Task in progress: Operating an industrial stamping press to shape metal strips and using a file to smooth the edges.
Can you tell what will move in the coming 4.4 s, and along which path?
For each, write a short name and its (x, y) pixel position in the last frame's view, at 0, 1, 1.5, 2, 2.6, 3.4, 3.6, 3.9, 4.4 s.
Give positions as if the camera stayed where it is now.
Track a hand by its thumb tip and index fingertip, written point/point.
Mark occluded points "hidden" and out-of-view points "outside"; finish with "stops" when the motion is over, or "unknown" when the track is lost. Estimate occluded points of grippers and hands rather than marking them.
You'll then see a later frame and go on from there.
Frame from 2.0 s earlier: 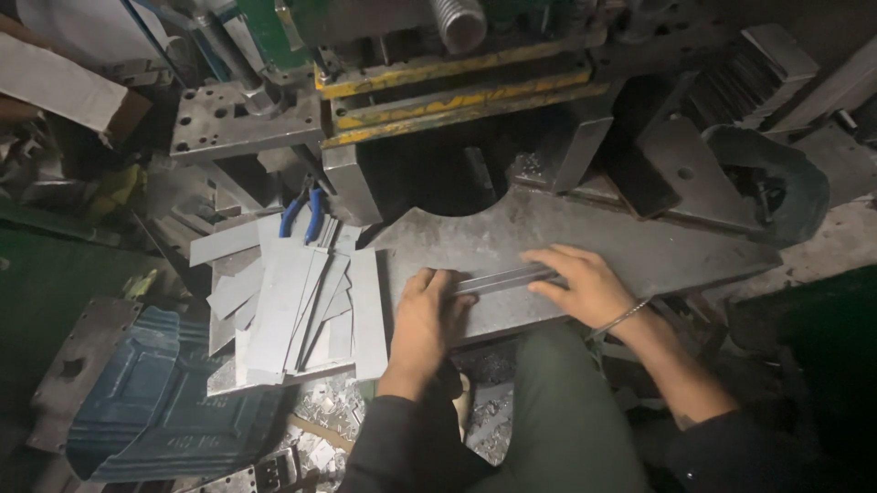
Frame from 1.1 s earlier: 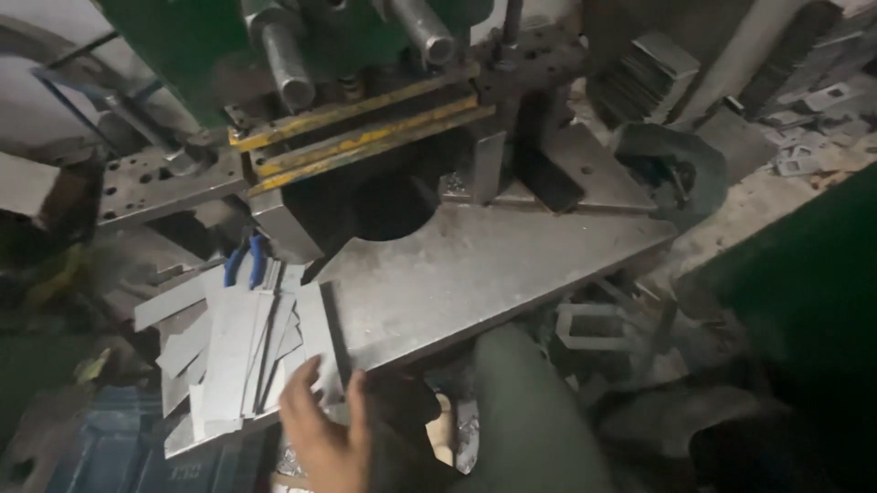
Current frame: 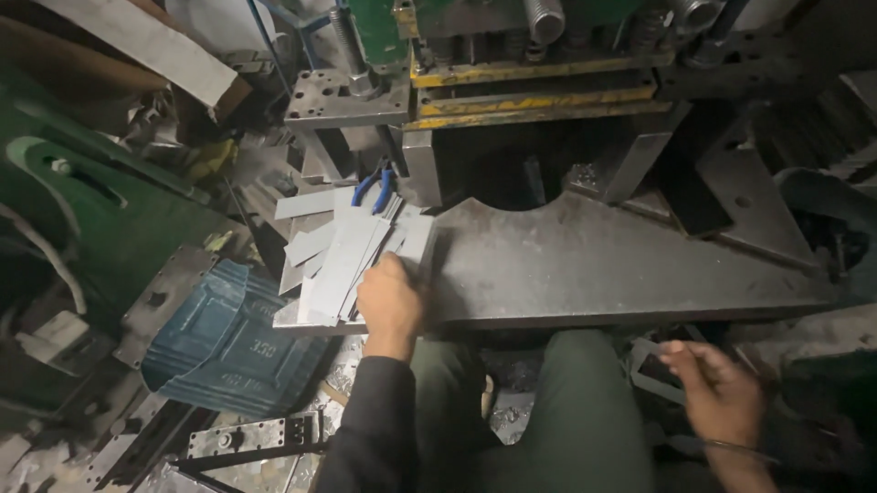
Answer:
bundle of flat metal blanks: (408, 249) (523, 402) (522, 406) (513, 385) (485, 346) (477, 346) (477, 352) stops
flat grey metal strip: hidden hidden hidden hidden hidden (509, 339) (549, 232) (524, 97) (523, 99)
left hand: (415, 287)/(395, 275) (531, 404)/(530, 390) (529, 399)/(530, 390) (524, 373)/(537, 365) (495, 363)/(500, 358) (497, 363)/(494, 347) (474, 348)/(490, 350) (477, 350)/(491, 352) (484, 372)/(490, 349)
right hand: (680, 354)/(670, 354) (530, 468)/(514, 454) (526, 462)/(510, 451) (517, 443)/(508, 429) (533, 356)/(530, 351) (521, 335)/(517, 335) (554, 247)/(556, 234) (542, 109)/(548, 114) (544, 100)/(552, 105)

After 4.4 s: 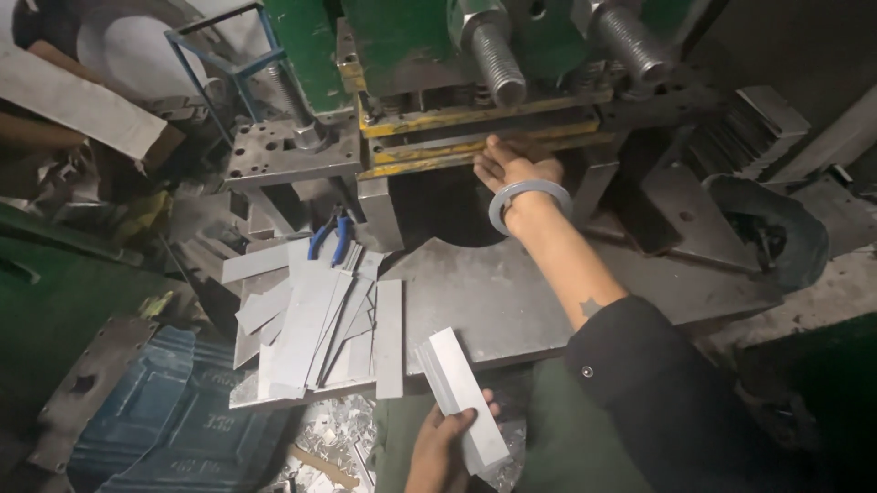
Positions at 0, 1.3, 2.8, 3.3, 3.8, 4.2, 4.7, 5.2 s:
flat grey metal strip: (473, 141) (511, 299) stops
right hand: (494, 142)/(502, 146) (514, 266)/(514, 264) (508, 147)/(510, 146) (528, 156)/(534, 145) (546, 157)/(568, 131) (488, 146)/(489, 148) (488, 147)/(492, 148) (497, 146)/(504, 149)

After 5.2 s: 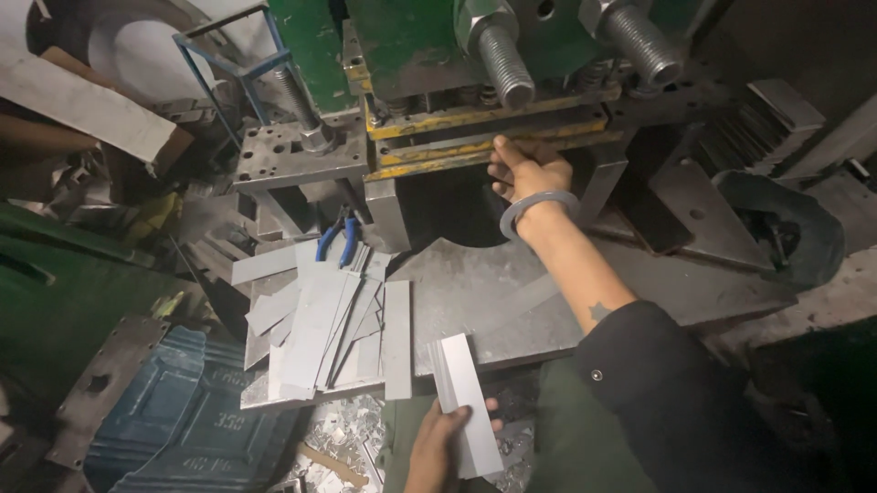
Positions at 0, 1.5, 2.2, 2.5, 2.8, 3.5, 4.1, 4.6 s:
bundle of flat metal blanks: (465, 404) (454, 402) (443, 410) stops
flat grey metal strip: (480, 137) (520, 312) (509, 307) stops
flat grey metal strip: hidden hidden (494, 204) (483, 156) (484, 150) (486, 147) (492, 140) (501, 204)
left hand: (462, 418)/(468, 386) (462, 418)/(456, 393) (466, 423)/(463, 405) (470, 415)/(467, 396) (469, 414)/(471, 399) (457, 412)/(466, 391) stops
right hand: (502, 141)/(508, 144) (523, 307)/(519, 309) (509, 214)/(515, 211) (496, 171)/(508, 167) (504, 155)/(513, 156) (509, 150)/(518, 155) (512, 146)/(521, 153) (517, 157)/(521, 146)

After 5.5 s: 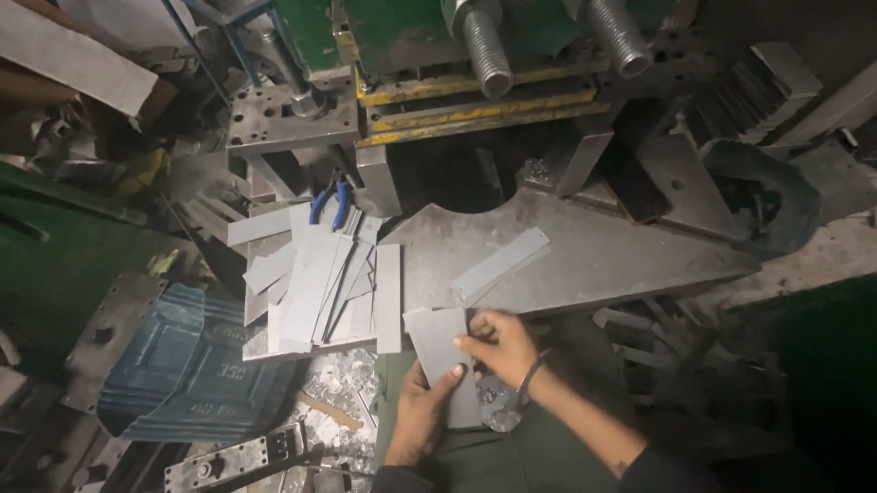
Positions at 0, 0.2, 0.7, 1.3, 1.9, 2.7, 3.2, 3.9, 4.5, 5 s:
flat grey metal strip: hidden hidden hidden (495, 233) (471, 111) (478, 133) (483, 146) (502, 271) stops
flat grey metal strip: hidden hidden hidden hidden hidden hidden hidden (476, 348) (468, 116) (454, 115)
right hand: (461, 343)/(471, 339) (462, 359)/(469, 350) (474, 368)/(474, 364) (504, 252)/(512, 241) (486, 116)/(488, 118) (502, 128)/(509, 118) (504, 157)/(501, 150) (486, 341)/(487, 334) (490, 114)/(499, 113) (465, 114)/(465, 118)

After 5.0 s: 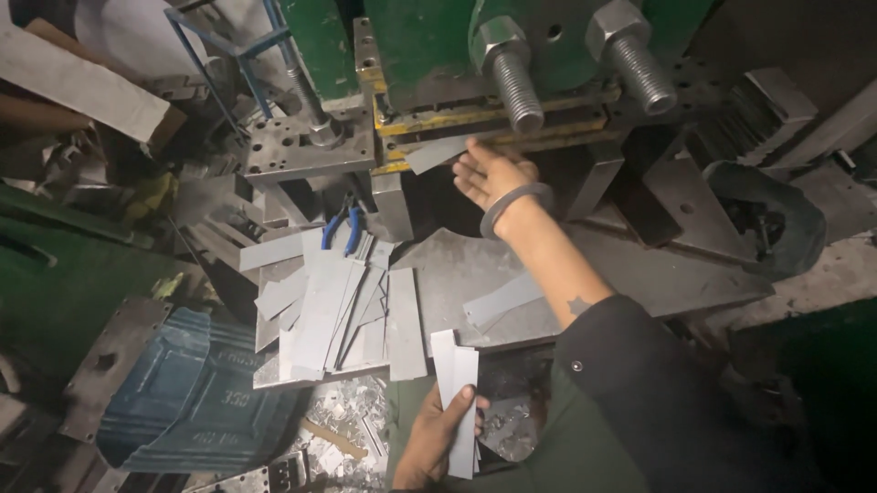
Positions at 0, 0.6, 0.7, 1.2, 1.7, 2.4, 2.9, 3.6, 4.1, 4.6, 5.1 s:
bundle of flat metal blanks: (458, 403) (454, 399) (455, 401) (454, 403) (456, 407) (458, 408) (454, 404) (451, 408) (453, 409) (454, 410) (457, 378)
flat grey metal strip: (463, 144) (485, 138) (480, 138) (480, 138) (485, 138) (493, 151) (514, 302) stops
flat grey metal strip: hidden hidden hidden hidden hidden hidden (474, 407) (483, 139) (484, 137) (483, 139) (500, 203)
left hand: (469, 392)/(472, 382) (468, 390)/(470, 383) (468, 389)/(470, 382) (465, 389)/(468, 383) (462, 412)/(473, 371) (466, 414)/(465, 381) (471, 410)/(458, 382) (465, 397)/(470, 387) (464, 392)/(476, 385) (464, 392)/(477, 383) (452, 360)/(458, 343)
right hand: (475, 144)/(474, 147) (490, 155)/(494, 152) (501, 151)/(487, 144) (491, 141)/(495, 142) (495, 140)/(498, 144) (504, 161)/(500, 158) (490, 373)/(485, 372) (512, 141)/(514, 144) (503, 139)/(508, 143) (502, 138)/(505, 146) (506, 142)/(505, 134)

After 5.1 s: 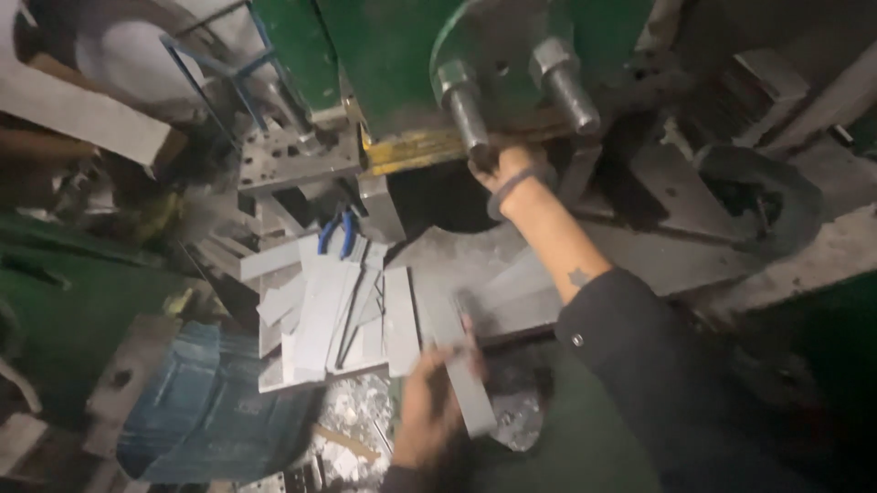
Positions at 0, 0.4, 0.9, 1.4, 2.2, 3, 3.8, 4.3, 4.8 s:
bundle of flat metal blanks: (458, 367) (413, 274) (422, 291) (419, 293) (427, 292) (418, 291) stops
flat grey metal strip: (492, 196) (508, 245) (511, 282) (511, 282) (511, 282) (511, 282) (511, 282) hidden hidden
flat grey metal strip: hidden hidden (432, 291) (452, 279) (493, 146) (484, 135) (503, 226) (514, 279) (506, 283)
flat grey metal strip: hidden hidden hidden hidden (455, 292) (449, 284) (446, 280) (444, 279) (489, 208)
left hand: (452, 350)/(458, 333) (424, 278)/(422, 255) (437, 297)/(426, 280) (439, 290)/(425, 279) (452, 292)/(436, 279) (450, 284)/(431, 281) (443, 280)/(424, 278) (445, 280)/(426, 275) (436, 281)/(424, 275)
right hand: (498, 137)/(496, 130) (513, 247)/(515, 252) (465, 271)/(472, 272) (468, 267)/(473, 266) (523, 154)/(525, 156) (497, 128)/(517, 133) (504, 140)/(520, 133) (513, 271)/(515, 280) (499, 210)/(503, 208)

